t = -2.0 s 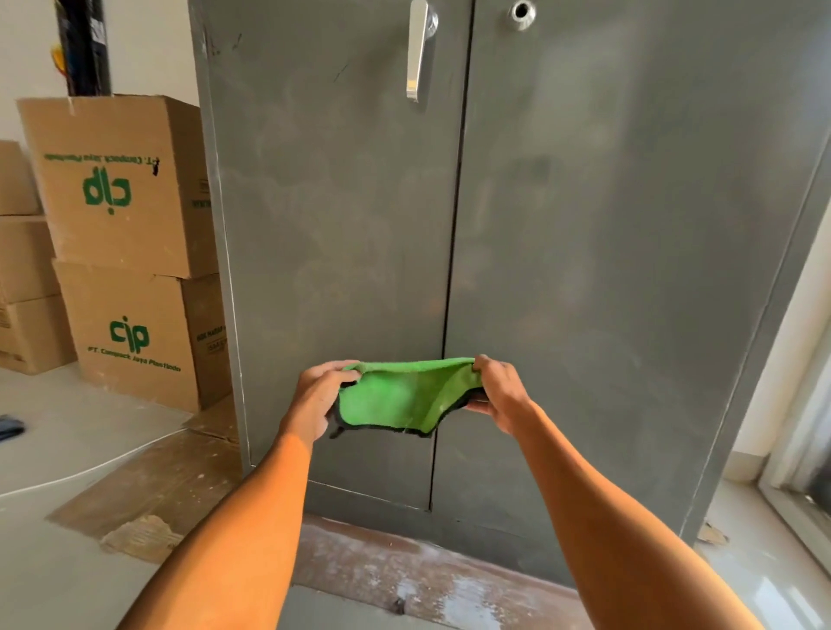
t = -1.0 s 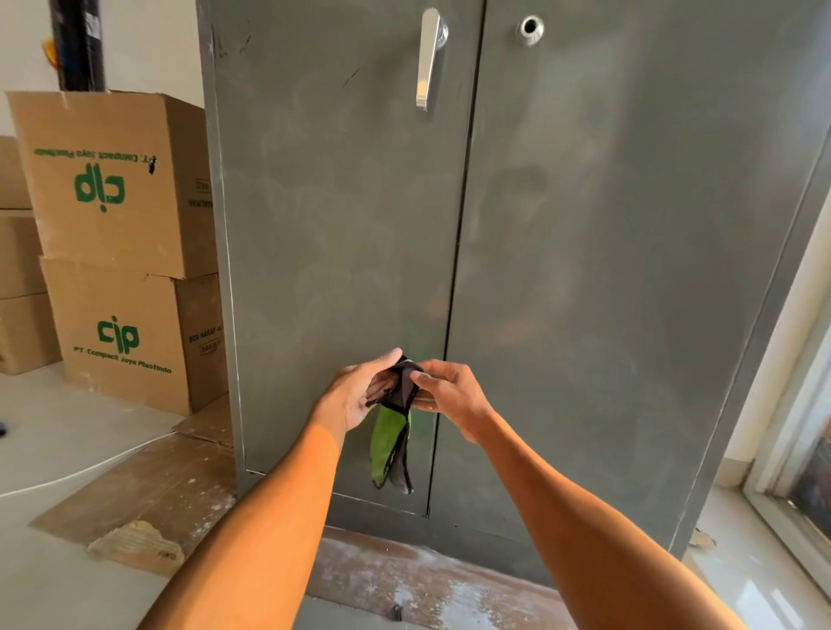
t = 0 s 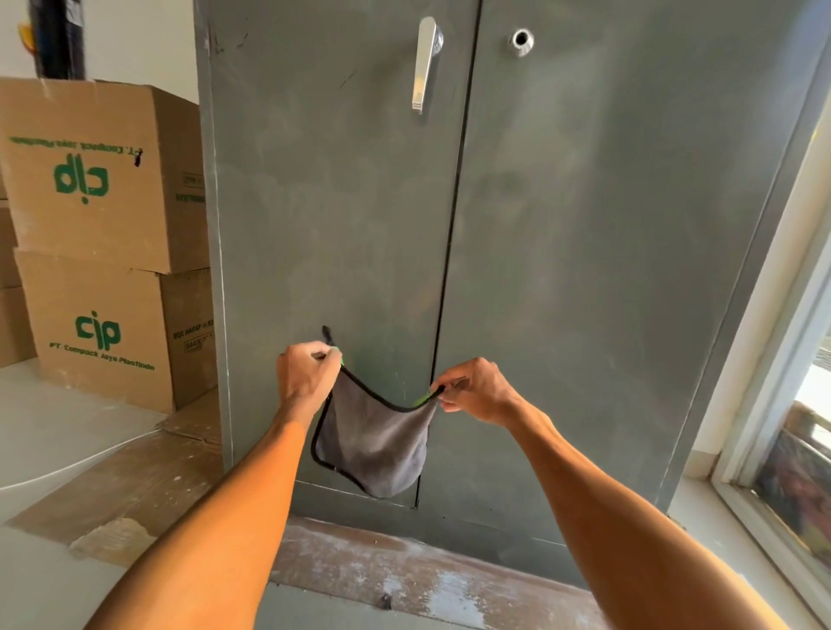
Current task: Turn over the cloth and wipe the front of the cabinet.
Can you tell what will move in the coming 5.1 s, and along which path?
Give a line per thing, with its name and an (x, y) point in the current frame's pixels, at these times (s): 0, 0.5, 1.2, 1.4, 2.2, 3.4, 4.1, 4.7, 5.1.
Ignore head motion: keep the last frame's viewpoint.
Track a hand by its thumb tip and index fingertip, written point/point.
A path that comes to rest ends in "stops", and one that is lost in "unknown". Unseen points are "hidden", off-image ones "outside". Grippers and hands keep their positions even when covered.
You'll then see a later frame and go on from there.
green and gray cleaning cloth: (375, 439) (415, 460) (408, 463) (401, 460) (439, 419) (410, 452) (418, 442) (465, 462) (457, 457)
left hand: (335, 358)/(339, 361) (388, 397)/(401, 373) (392, 392)/(383, 401) (383, 386)/(363, 391) (412, 432)/(412, 419) (386, 409)/(381, 408) (387, 420)/(382, 412) (433, 446)/(427, 445) (433, 445)/(427, 450)
right hand: (452, 397)/(434, 396) (425, 382)/(418, 377) (444, 394)/(443, 388) (437, 382)/(435, 378) (459, 342)/(468, 340) (441, 444)/(452, 435) (450, 422)/(456, 421) (498, 440)/(497, 446) (470, 457)/(477, 444)

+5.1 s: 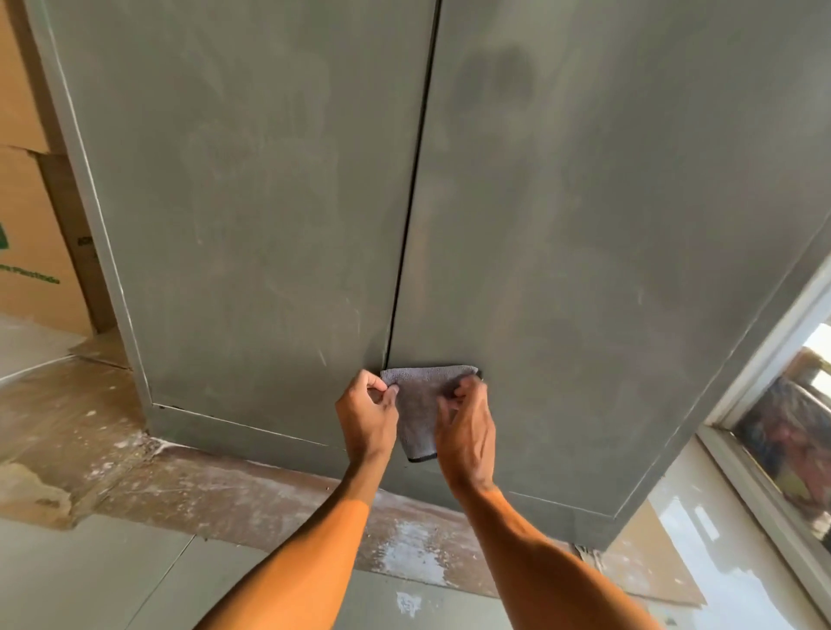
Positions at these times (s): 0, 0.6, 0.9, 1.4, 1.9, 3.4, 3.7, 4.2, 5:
green and gray cleaning cloth: (422, 407) (413, 415) (427, 473) (419, 484) (496, 506) (566, 525) (503, 410) (506, 430) (571, 482)
left hand: (394, 391)/(384, 397) (352, 442)/(354, 421) (360, 462)/(361, 431) (383, 481)/(382, 445) (414, 498)/(419, 457) (439, 491)/(426, 450) (413, 467)/(400, 428) (407, 467)/(396, 428) (483, 471)/(486, 430)
right hand: (439, 407)/(448, 392) (400, 450)/(383, 417) (431, 492)/(399, 468) (417, 516)/(398, 497) (505, 528)/(469, 515) (573, 521)/(577, 511) (473, 438)/(483, 401) (478, 463)/(477, 425) (544, 497)/(571, 465)

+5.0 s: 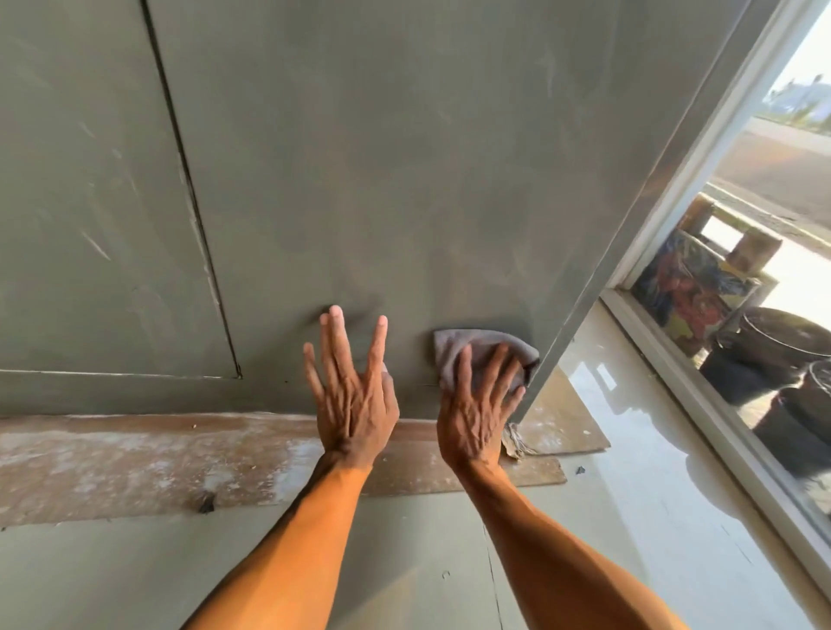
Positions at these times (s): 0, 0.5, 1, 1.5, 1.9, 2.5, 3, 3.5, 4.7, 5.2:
green and gray cleaning cloth: (483, 360) (524, 385) (484, 270) (447, 194) (423, 161) (260, 152) (150, 144) (67, 130) outside outside
left hand: (379, 367)/(375, 317) (396, 354)/(391, 305) (360, 316)/(347, 266) (298, 256)/(276, 188) (223, 261)/(198, 186) (112, 276)/(89, 209) (72, 273)/(46, 216) outside outside outside
right hand: (456, 382)/(481, 341) (500, 371)/(536, 375) (441, 309)/(464, 262) (397, 242)/(411, 171) (352, 173)/(401, 117) (193, 170)/(216, 102) (69, 168)/(73, 91) (28, 146)/(40, 77) outside outside

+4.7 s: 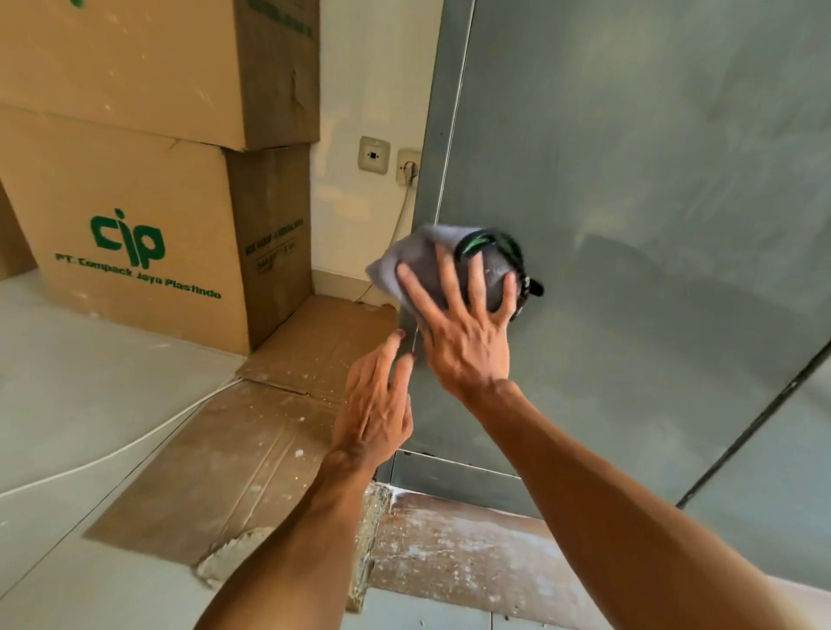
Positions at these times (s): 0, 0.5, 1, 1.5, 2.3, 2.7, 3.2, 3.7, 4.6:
green and gray cleaning cloth: (452, 271) (459, 313) (462, 436) (449, 478) (521, 490) (529, 422) (615, 422) (630, 500) (639, 513)
left hand: (399, 388)/(406, 354) (400, 368)/(396, 337) (406, 412)/(406, 379) (419, 429)/(417, 392) (462, 432)/(468, 392) (492, 442)/(508, 397) (535, 446)/(540, 401) (572, 463)/(584, 414) (594, 477)/(601, 431)
right hand: (426, 319)/(410, 266) (437, 368)/(418, 319) (477, 471)/(437, 439) (476, 520)/(437, 495) (564, 517)/(517, 493) (541, 475)/(501, 443) (617, 462)/(580, 421) (683, 541)/(623, 505) (671, 556)/(622, 512)

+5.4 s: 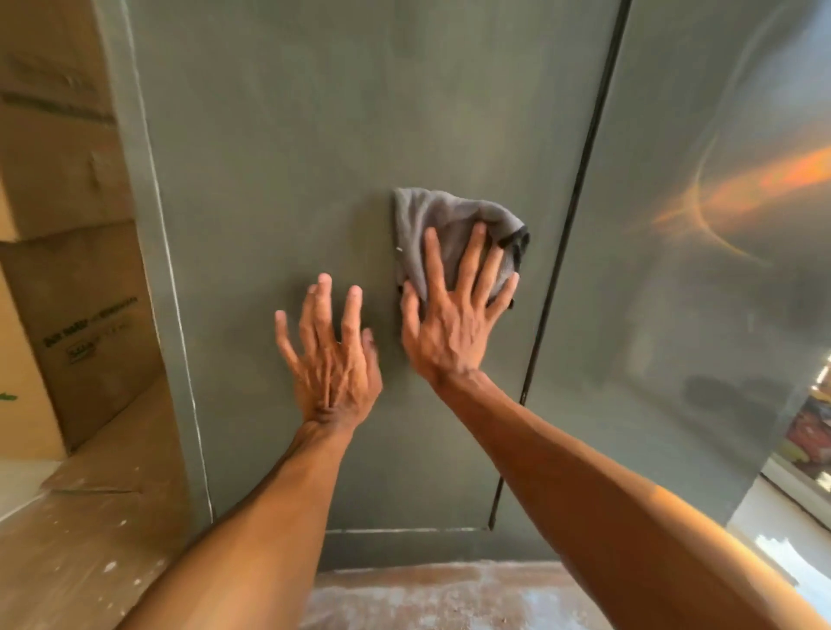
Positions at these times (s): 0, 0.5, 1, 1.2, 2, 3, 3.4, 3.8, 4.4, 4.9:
green and gray cleaning cloth: (457, 244) (456, 294) (295, 224) (395, 200) (125, 9) outside outside (353, 51) (557, 58) (594, 76)
left hand: (359, 329)/(346, 287) (251, 305)/(244, 255) (240, 298)/(218, 262) (236, 274)/(217, 233) (176, 233)/(163, 193) (178, 169)/(134, 102) (182, 145)/(150, 74) (233, 114)/(178, 54) (397, 133)/(403, 85) (419, 82)/(407, 32)
right hand: (411, 285)/(437, 234) (420, 314)/(452, 274) (280, 276)/(266, 221) (352, 246)/(373, 187) (138, 117)/(80, 42) outside outside (340, 123)/(313, 41) (517, 123)/(518, 50) (572, 126)/(579, 53)

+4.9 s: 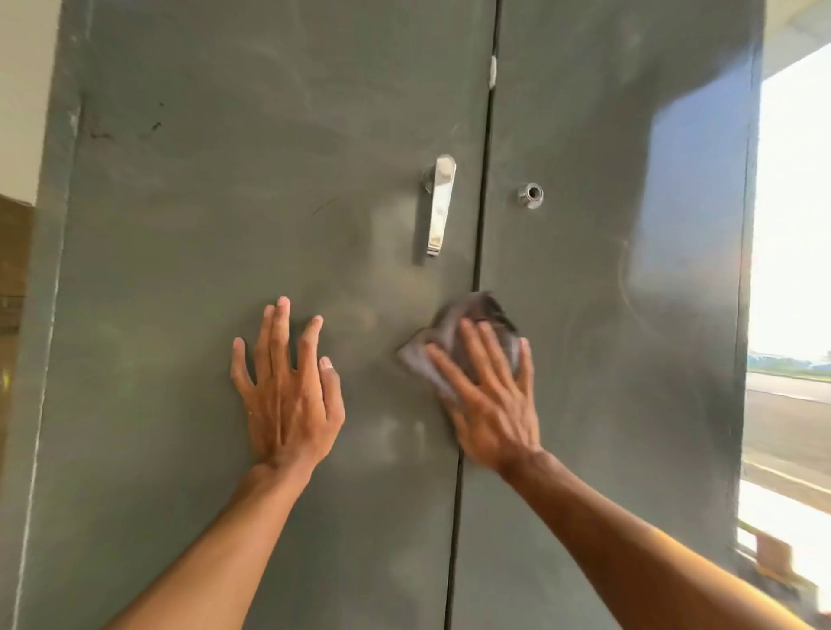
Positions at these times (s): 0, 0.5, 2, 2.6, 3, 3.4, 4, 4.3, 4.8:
green and gray cleaning cloth: (461, 344) (522, 396) (671, 434) (697, 414) (730, 502) (640, 342) (587, 267) (719, 214) (754, 229)
left hand: (317, 358)/(308, 320) (474, 402)/(476, 352) (511, 460)/(510, 422) (575, 453)/(573, 416) (599, 439)/(604, 403) (566, 345)/(557, 312) (496, 273)/(493, 238) (532, 235)/(534, 199) (519, 206)/(515, 179)
right hand: (452, 377)/(447, 331) (504, 442)/(496, 398) (612, 459)/(633, 418) (656, 440)/(672, 400) (694, 491)/(717, 461) (622, 376)/(630, 334) (580, 295)/(595, 254) (678, 197)/(710, 182) (708, 198)/(737, 190)

